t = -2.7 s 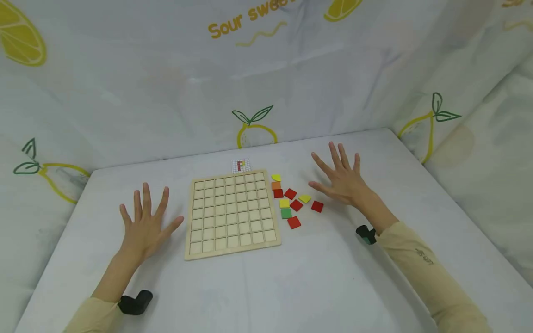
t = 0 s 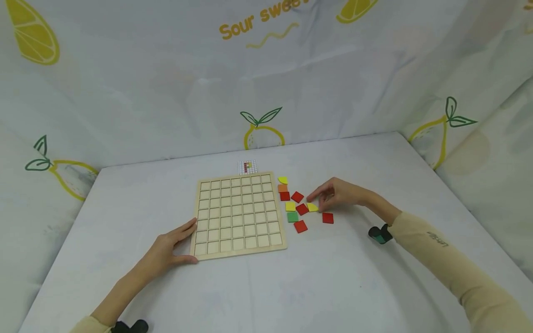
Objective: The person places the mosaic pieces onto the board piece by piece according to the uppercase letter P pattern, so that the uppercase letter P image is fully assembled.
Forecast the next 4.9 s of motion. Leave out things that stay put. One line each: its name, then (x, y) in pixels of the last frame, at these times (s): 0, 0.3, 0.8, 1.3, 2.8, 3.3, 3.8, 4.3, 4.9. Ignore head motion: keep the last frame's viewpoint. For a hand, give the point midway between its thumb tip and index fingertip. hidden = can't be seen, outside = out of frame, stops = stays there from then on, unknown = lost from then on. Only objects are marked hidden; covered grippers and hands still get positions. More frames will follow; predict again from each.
yellow quarter-circle tile: (312, 207) (311, 209) (312, 209) (312, 208) (306, 191) (295, 192) (281, 187) (264, 188) (249, 188)
right hand: (319, 206) (316, 209) (314, 211) (317, 210) (314, 192) (301, 194) (288, 189) (271, 189) (255, 188)

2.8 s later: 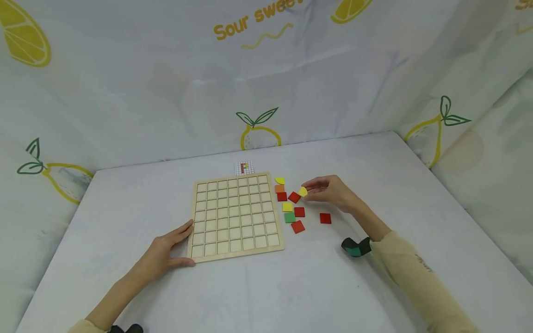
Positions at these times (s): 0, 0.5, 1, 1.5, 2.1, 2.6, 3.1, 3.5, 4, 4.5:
yellow quarter-circle tile: (303, 191) (291, 193) (278, 188) (261, 188) (246, 188) (243, 188) stops
right hand: (310, 192) (298, 194) (285, 189) (268, 190) (252, 189) (249, 188) (249, 190) (252, 187) (274, 178) (301, 174)

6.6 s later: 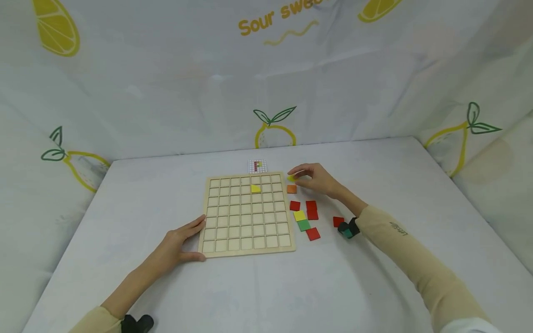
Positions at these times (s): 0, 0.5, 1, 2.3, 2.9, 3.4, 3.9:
orange square tile: (291, 189) (291, 189) (291, 189) (289, 183) (273, 184) (262, 185) (251, 185)
right hand: (298, 180) (301, 187) (300, 189) (298, 182) (281, 184) (269, 185) (258, 185)

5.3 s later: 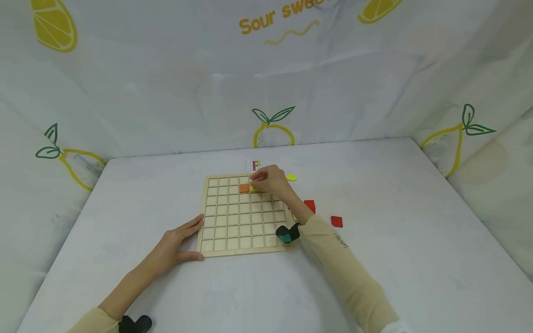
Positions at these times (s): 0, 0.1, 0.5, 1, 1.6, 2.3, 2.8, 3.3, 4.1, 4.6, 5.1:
red square tile: (336, 221) (336, 221) (336, 221) (336, 221) (336, 221) (336, 222) (338, 220) (321, 217) (250, 190) (230, 185) (227, 187)
right hand: (257, 182) (262, 181) (290, 180) (320, 187) (340, 209) (346, 224) (347, 222) (329, 219) (259, 191) (237, 186) (233, 187)

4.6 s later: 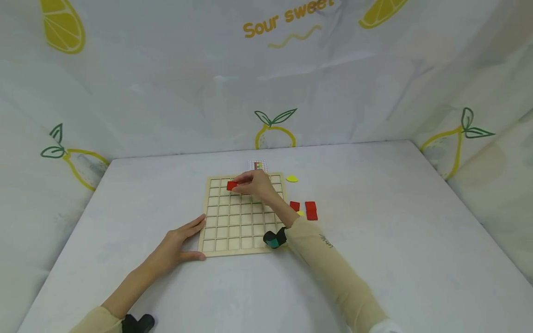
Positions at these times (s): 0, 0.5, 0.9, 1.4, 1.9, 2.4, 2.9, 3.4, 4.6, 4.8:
right hand: (239, 186) (235, 188) (238, 188) (242, 189) (243, 189) (243, 189) (243, 188) (266, 177) (325, 194) (325, 199)

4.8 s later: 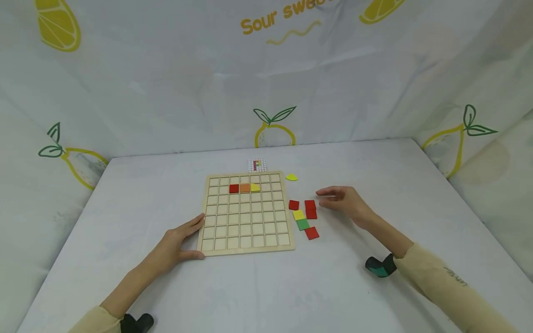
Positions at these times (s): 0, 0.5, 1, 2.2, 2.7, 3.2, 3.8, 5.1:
red square tile: (310, 204) (309, 203) (310, 200) (256, 198) (242, 198) (239, 198) (238, 198) (234, 198)
right hand: (325, 198) (318, 204) (319, 202) (264, 200) (250, 198) (246, 198) stops

